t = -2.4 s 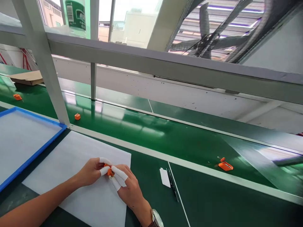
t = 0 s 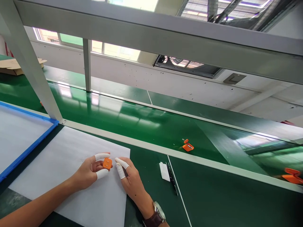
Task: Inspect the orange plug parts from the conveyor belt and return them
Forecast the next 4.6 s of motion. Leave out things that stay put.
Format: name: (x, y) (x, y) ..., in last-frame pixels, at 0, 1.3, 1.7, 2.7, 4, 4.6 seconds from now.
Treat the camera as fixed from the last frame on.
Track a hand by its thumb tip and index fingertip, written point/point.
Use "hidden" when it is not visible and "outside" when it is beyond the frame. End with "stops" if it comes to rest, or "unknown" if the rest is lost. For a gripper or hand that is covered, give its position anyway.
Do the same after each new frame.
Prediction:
orange plug part: (107, 164) (119, 127) (111, 128) stops
orange plug part: (188, 147) (188, 147) (188, 147) (188, 147) (116, 166) (107, 171)
left hand: (109, 168)/(111, 156) (108, 125)/(107, 117) (110, 151)/(119, 152) (117, 145)/(122, 144) (107, 162)/(113, 156) (108, 167)/(110, 165)
right hand: (119, 166)/(114, 159) (117, 167)/(113, 165) (119, 167)/(112, 164) (117, 167)/(113, 163) (122, 163)/(117, 158) (112, 176)/(110, 170)

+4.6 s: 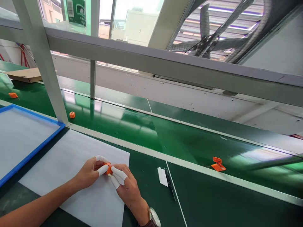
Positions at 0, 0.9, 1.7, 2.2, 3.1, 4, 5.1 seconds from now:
left hand: (109, 167)/(111, 165) (107, 175)/(115, 164) (108, 170)/(113, 162) (107, 171)/(112, 163) (105, 177)/(113, 162) (109, 173)/(114, 163) (110, 174)/(113, 162)
right hand: (112, 175)/(110, 168) (112, 172)/(111, 160) (116, 170)/(113, 161) (115, 176)/(109, 170) (112, 173)/(111, 163) (114, 171)/(112, 163) (115, 169)/(112, 161)

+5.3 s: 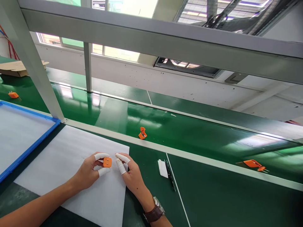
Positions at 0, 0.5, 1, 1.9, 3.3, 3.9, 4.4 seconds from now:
orange plug part: (107, 163) (106, 134) (111, 118) (97, 115) stops
orange plug part: (143, 134) (143, 134) (143, 134) (130, 140) (104, 161) (107, 162) (110, 163)
left hand: (107, 167)/(110, 157) (111, 139)/(111, 133) (117, 119)/(116, 117) (129, 144)/(129, 139) (108, 163)/(113, 157) (108, 166)/(113, 157) (106, 170)/(113, 158)
right hand: (118, 161)/(115, 156) (116, 164)/(112, 158) (116, 165)/(112, 161) (125, 157)/(120, 150) (115, 168)/(110, 159) (114, 166)/(111, 157) (113, 168)/(109, 157)

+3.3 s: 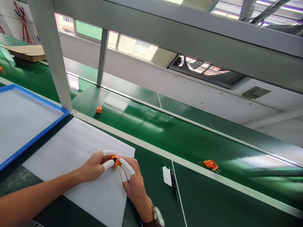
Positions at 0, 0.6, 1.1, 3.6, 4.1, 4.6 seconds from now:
orange plug part: (116, 161) (115, 162) (114, 163) (79, 101) stops
left hand: (115, 162)/(121, 156) (114, 165)/(119, 156) (112, 168)/(120, 158) unknown
right hand: (122, 168)/(119, 159) (121, 166)/(119, 156) (120, 167)/(117, 156) (121, 162)/(117, 156) stops

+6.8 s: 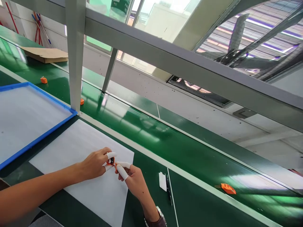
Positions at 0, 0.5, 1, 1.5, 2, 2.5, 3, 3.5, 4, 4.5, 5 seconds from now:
orange plug part: (112, 162) (118, 159) (122, 158) (121, 157) (124, 155) (129, 155) (132, 155) (127, 153) (119, 156) (139, 143) (131, 126)
left hand: (109, 163)/(115, 159) (115, 167)/(120, 162) (117, 166)/(123, 162) (116, 162)/(119, 160) (118, 162)/(120, 158) (116, 164)/(122, 159) (115, 164)/(120, 160) (116, 160)/(118, 155) (116, 162)/(116, 155) (126, 143)/(126, 137) (122, 126)/(121, 120)
right hand: (118, 164)/(114, 164) (124, 167)/(121, 159) (125, 167)/(125, 159) (121, 171)/(120, 162) (121, 169)/(121, 160) (120, 166)/(118, 155) (120, 166)/(118, 156) (125, 162)/(121, 156) (122, 163)/(119, 158) (124, 164)/(121, 159) (124, 164)/(122, 159)

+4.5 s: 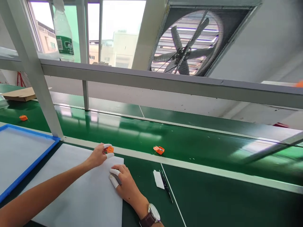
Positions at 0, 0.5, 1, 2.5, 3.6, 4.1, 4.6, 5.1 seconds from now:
orange plug part: (109, 149) (109, 135) (64, 126) stops
orange plug part: (160, 150) (160, 150) (160, 150) (137, 144) (96, 175) (99, 171) (99, 172) (101, 172)
left hand: (112, 154)/(112, 147) (107, 139)/(106, 133) (105, 164)/(111, 166) (134, 147)/(132, 143) (102, 178)/(107, 172) (102, 174)/(106, 170) (102, 178)/(108, 170) (102, 182)/(108, 170)
right hand: (113, 176)/(109, 172) (115, 177)/(110, 172) (115, 175)/(109, 171) (115, 175)/(112, 172) (106, 181)/(104, 173) stops

